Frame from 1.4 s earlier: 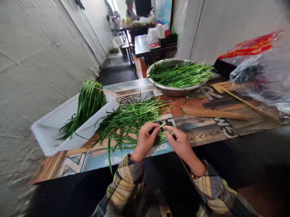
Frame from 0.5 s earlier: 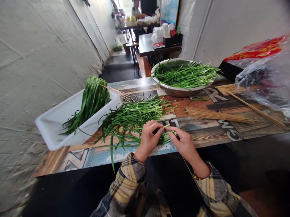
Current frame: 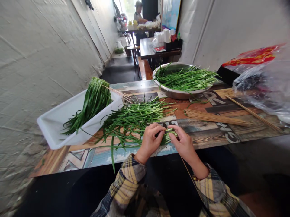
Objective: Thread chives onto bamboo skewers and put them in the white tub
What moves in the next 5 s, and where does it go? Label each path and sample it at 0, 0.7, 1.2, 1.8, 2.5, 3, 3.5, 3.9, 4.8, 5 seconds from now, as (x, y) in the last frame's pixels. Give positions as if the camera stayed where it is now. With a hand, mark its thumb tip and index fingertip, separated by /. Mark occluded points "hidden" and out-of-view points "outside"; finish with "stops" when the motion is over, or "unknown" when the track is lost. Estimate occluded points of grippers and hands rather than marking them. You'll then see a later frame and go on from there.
left hand: (164, 131)/(167, 131) (162, 135)/(165, 137) (161, 135)/(163, 136) stops
right hand: (170, 134)/(168, 128) (166, 134)/(165, 133) (161, 136)/(163, 137) (164, 135)/(164, 137) (166, 132)/(164, 134) stops

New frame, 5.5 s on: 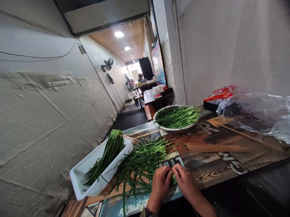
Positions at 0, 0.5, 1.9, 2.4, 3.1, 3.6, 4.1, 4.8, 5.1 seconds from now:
bamboo skewer threaded with chives: (174, 180) (171, 170) (169, 173) (170, 173) stops
green chive stalk: hidden hidden hidden (146, 168) (150, 174) stops
left hand: (172, 171)/(173, 175) (167, 165)/(169, 168) (159, 153)/(160, 152) (163, 157)/(165, 158) (167, 163)/(170, 163) stops
right hand: (174, 169)/(172, 174) (170, 161)/(169, 166) (171, 163)/(171, 168) (171, 165)/(170, 166) (172, 164)/(171, 165) (172, 165)/(170, 166) stops

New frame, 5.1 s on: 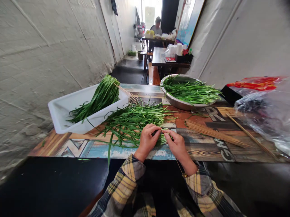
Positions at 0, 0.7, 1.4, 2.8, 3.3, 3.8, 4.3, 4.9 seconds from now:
bamboo skewer threaded with chives: (162, 138) (163, 138) (164, 141) (157, 140) (157, 140) (155, 139) (161, 139) (162, 139)
left hand: (160, 130)/(162, 131) (161, 130)/(163, 131) (163, 133)/(164, 137) (143, 120)/(144, 117) (140, 120)/(140, 121) (141, 100)/(143, 102) (160, 130)/(161, 131) (159, 130)/(161, 131)

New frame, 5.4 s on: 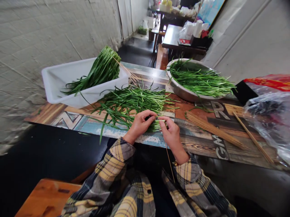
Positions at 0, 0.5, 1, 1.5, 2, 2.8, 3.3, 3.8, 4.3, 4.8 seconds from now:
left hand: (155, 117)/(157, 118) (155, 117)/(157, 119) (154, 118)/(157, 120) (155, 119)/(158, 121) (156, 121)/(159, 123) (154, 110)/(152, 113) (156, 116)/(157, 116) (155, 117)/(157, 119) (156, 117)/(157, 120) (155, 118)/(156, 121)
right hand: (161, 122)/(158, 119) (161, 122)/(158, 119) (160, 122)/(159, 118) (160, 123)/(161, 119) (160, 123)/(161, 121) (160, 123)/(159, 120) (160, 122)/(158, 120) (160, 122)/(158, 120) (160, 122)/(158, 120) (161, 122)/(162, 114)

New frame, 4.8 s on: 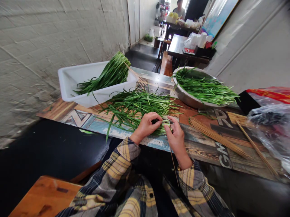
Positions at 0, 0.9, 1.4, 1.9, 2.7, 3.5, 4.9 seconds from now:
left hand: (161, 121)/(162, 124) (157, 115)/(160, 114) (148, 103)/(151, 105) (162, 110)/(160, 113) (162, 114)/(161, 116) (162, 119)/(164, 121) (159, 122)/(158, 125)
right hand: (166, 125)/(168, 118) (165, 125)/(166, 123) (166, 125)/(165, 122) (165, 125)/(165, 122) (166, 125)/(164, 122) (165, 125)/(163, 122) (164, 127)/(161, 124)

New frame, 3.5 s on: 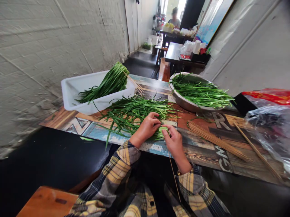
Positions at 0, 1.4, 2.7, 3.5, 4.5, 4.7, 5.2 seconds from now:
left hand: (160, 124)/(162, 126) (157, 127)/(157, 130) (161, 125)/(163, 126) (161, 126)/(162, 128) (161, 127)/(162, 130) (161, 128)/(162, 131) (156, 119)/(159, 120)

